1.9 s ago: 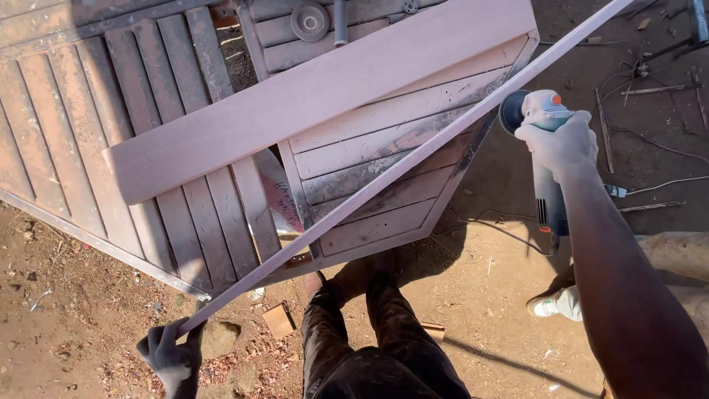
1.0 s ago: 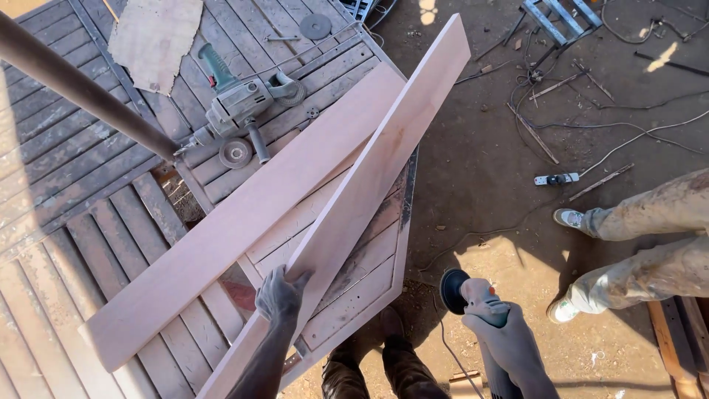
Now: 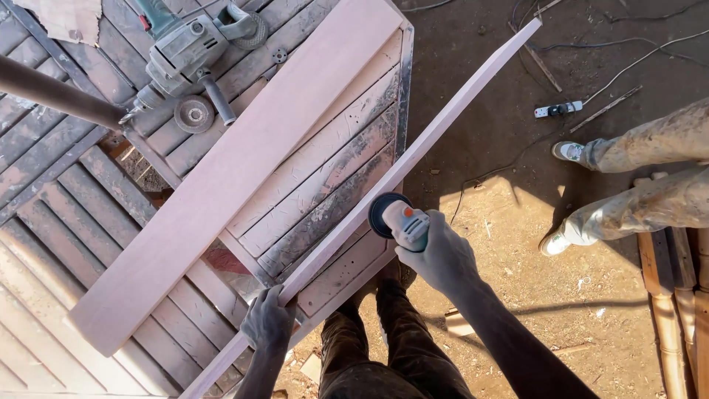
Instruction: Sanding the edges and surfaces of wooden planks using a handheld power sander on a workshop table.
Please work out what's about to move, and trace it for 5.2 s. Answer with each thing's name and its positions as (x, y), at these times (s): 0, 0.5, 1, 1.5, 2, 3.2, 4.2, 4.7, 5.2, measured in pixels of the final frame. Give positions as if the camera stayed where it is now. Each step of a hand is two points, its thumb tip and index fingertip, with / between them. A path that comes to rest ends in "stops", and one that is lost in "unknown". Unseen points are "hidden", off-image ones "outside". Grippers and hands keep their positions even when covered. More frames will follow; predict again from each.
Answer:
handheld power sander with orange button: (411, 229) (408, 192) (502, 118) (399, 203) (540, 91) (481, 286) (350, 234) (390, 172) (346, 225)
long pale wooden plank: (352, 224) (358, 220) (360, 218) (355, 220) (356, 210) (341, 211) (316, 238) (324, 227) (316, 239)
left hand: (295, 295)/(285, 292) (294, 298)/(283, 293) (293, 300)/(283, 295) (293, 297)/(282, 293) (291, 295)/(275, 298) (305, 299)/(292, 252) (297, 283)/(288, 278) stops
right hand: (396, 252)/(424, 226) (399, 218)/(423, 188) (481, 135)/(516, 119) (396, 226)/(414, 195) (517, 110)/(557, 96) (459, 301)/(483, 282) (350, 258)/(363, 221) (386, 195)/(407, 165) (349, 243)/(363, 210)

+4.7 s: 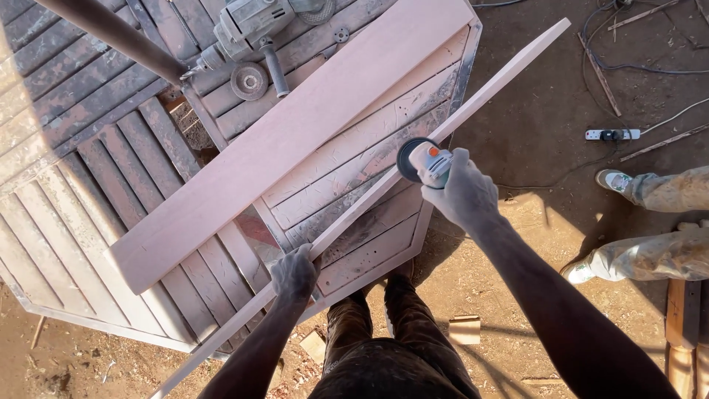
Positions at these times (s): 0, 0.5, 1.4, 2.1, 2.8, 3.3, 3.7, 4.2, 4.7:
handheld power sander with orange button: (434, 168) (381, 212) (466, 130) (570, 27) (517, 75) (593, 1) (532, 40) (553, 23) (424, 154)
long pale wooden plank: (354, 211) (345, 221) (362, 201) (366, 198) (365, 196) (367, 191) (367, 189) (364, 191) (353, 204)
right hand: (427, 191)/(453, 165) (381, 230)/(401, 201) (449, 157)/(480, 128) (551, 44)/(593, 27) (500, 100)/(536, 71) (566, 25)/(611, 5) (519, 67)/(558, 39) (531, 49)/(573, 28) (414, 175)/(440, 152)

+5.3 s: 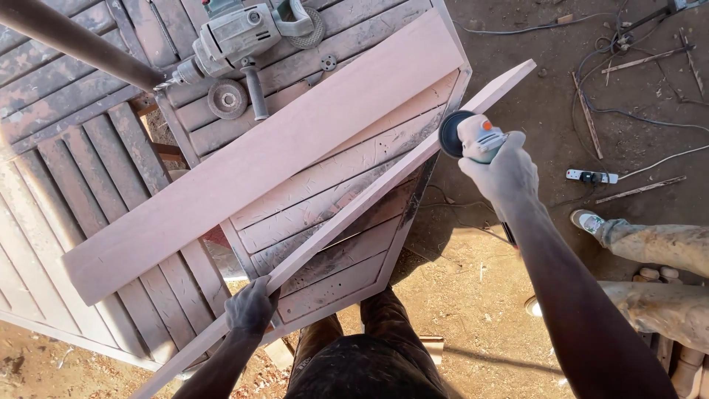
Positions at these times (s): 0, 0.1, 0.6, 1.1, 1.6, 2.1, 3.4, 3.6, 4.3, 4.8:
handheld power sander with orange button: (484, 143) (490, 135) (456, 162) (430, 172) (566, 64) (478, 125) (341, 250) (392, 210) (357, 232) (377, 207)
long pale wooden plank: (327, 233) (328, 232) (331, 227) (331, 227) (335, 224) (311, 246) (278, 273) (279, 274) (288, 263) (292, 260)
left hand: (280, 284)/(271, 281) (279, 284)/(270, 282) (279, 283)/(269, 282) (278, 285)/(268, 282) (277, 285)/(268, 283) (281, 286)/(272, 277) (240, 317)/(235, 317) stops
right hand: (461, 164)/(503, 148) (463, 157)/(506, 142) (438, 184)/(471, 162) (419, 191)/(452, 167) (536, 86)/(582, 72) (461, 148)/(501, 122) (330, 272)/(359, 239) (376, 229)/(413, 203) (348, 253)/(376, 219) (364, 226)/(396, 196)

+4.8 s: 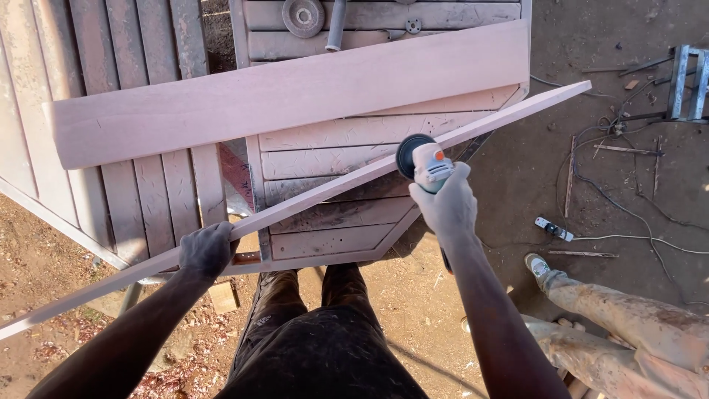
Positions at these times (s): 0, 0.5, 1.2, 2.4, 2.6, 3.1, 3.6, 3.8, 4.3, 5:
handheld power sander with orange button: (434, 172) (470, 156) (503, 139) (355, 194) (301, 222) (264, 248) (316, 225) (381, 204) (413, 185) (469, 169)
long pale wooden plank: (305, 201) (309, 197) (327, 190) (302, 195) (277, 208) (308, 195) (341, 186) (342, 189) (348, 185) (355, 180)
left hand: (236, 237)/(228, 235) (235, 240)/(227, 234) (234, 240)/(224, 232) (229, 237)/(218, 232) (168, 267)/(159, 259) (167, 269)/(166, 255) (191, 256)/(193, 248) (191, 255)/(192, 250) (195, 261)/(194, 246) (194, 260)/(193, 248)
right hand: (416, 185)/(453, 168) (452, 172)/(489, 156) (485, 151)/(517, 141) (343, 216)/(375, 197) (288, 243)/(321, 223) (248, 273)/(284, 247) (303, 243)/(335, 226) (361, 218)/(396, 209) (392, 205)/(430, 187) (441, 187)/(482, 175)

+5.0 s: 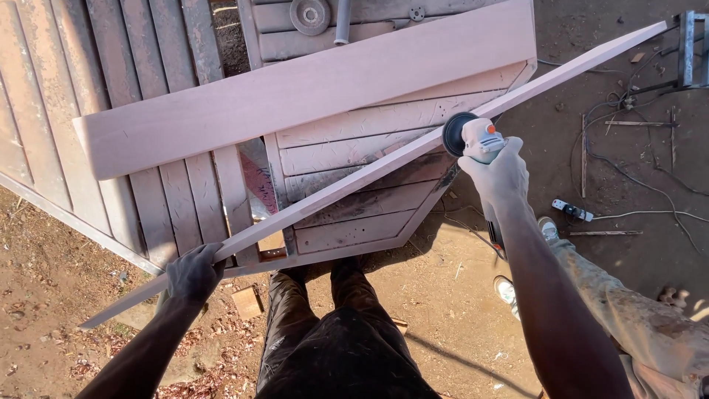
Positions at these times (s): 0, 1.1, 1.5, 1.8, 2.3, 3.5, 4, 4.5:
handheld power sander with orange button: (485, 144) (419, 171) (486, 140) (396, 179) (284, 243) (123, 304) (81, 328) (86, 328)
long pale wooden plank: (371, 173) (370, 174) (361, 179) (346, 185) (318, 205) (191, 280) (194, 280) (179, 294)
left hand: (223, 262)/(221, 250) (221, 265)/(219, 251) (224, 264)/(221, 252) (224, 259)/(220, 252) (126, 315)/(113, 311) (136, 297)/(117, 295) (131, 291)/(124, 293) (125, 303)/(117, 300)
right hand: (460, 164)/(499, 149) (406, 189)/(436, 164) (463, 158)/(501, 140) (377, 198)/(415, 171) (268, 267)/(302, 230) (120, 335)/(136, 285) (81, 360)/(92, 305) (86, 358)/(96, 305)

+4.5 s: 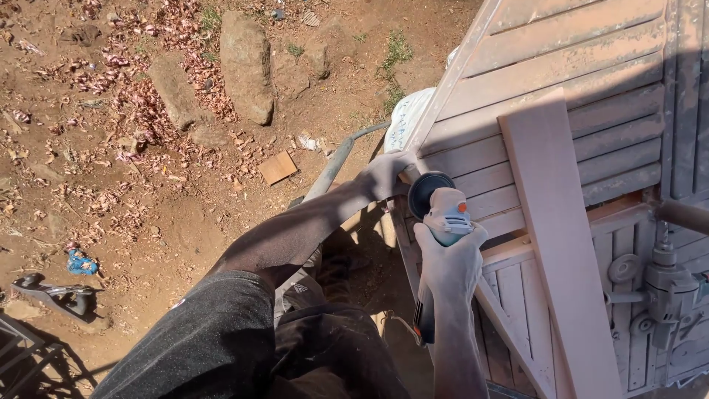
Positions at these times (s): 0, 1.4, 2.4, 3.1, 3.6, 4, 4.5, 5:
handheld power sander with orange button: (450, 221) (466, 248) (483, 274) (511, 322) (476, 261) (498, 306) (508, 321) (519, 342)
long pale wooden plank: (490, 301) (499, 307) (510, 307) (528, 331) (521, 324) (528, 336) (527, 332) (530, 340)
left hand: (425, 199)/(416, 180) (430, 203)/(421, 175) (429, 202)/(421, 176) (418, 193)/(424, 165) (414, 183)/(409, 178) (411, 184)/(408, 180) (408, 183)/(407, 179) (404, 182)/(406, 178)
right hand: (419, 226)/(473, 226) (435, 250)/(486, 254) (454, 272)/(497, 282) (482, 313)/(516, 339) (452, 265)/(489, 273) (476, 304)/(506, 322) (487, 314)/(514, 335) (501, 336)/(523, 357)

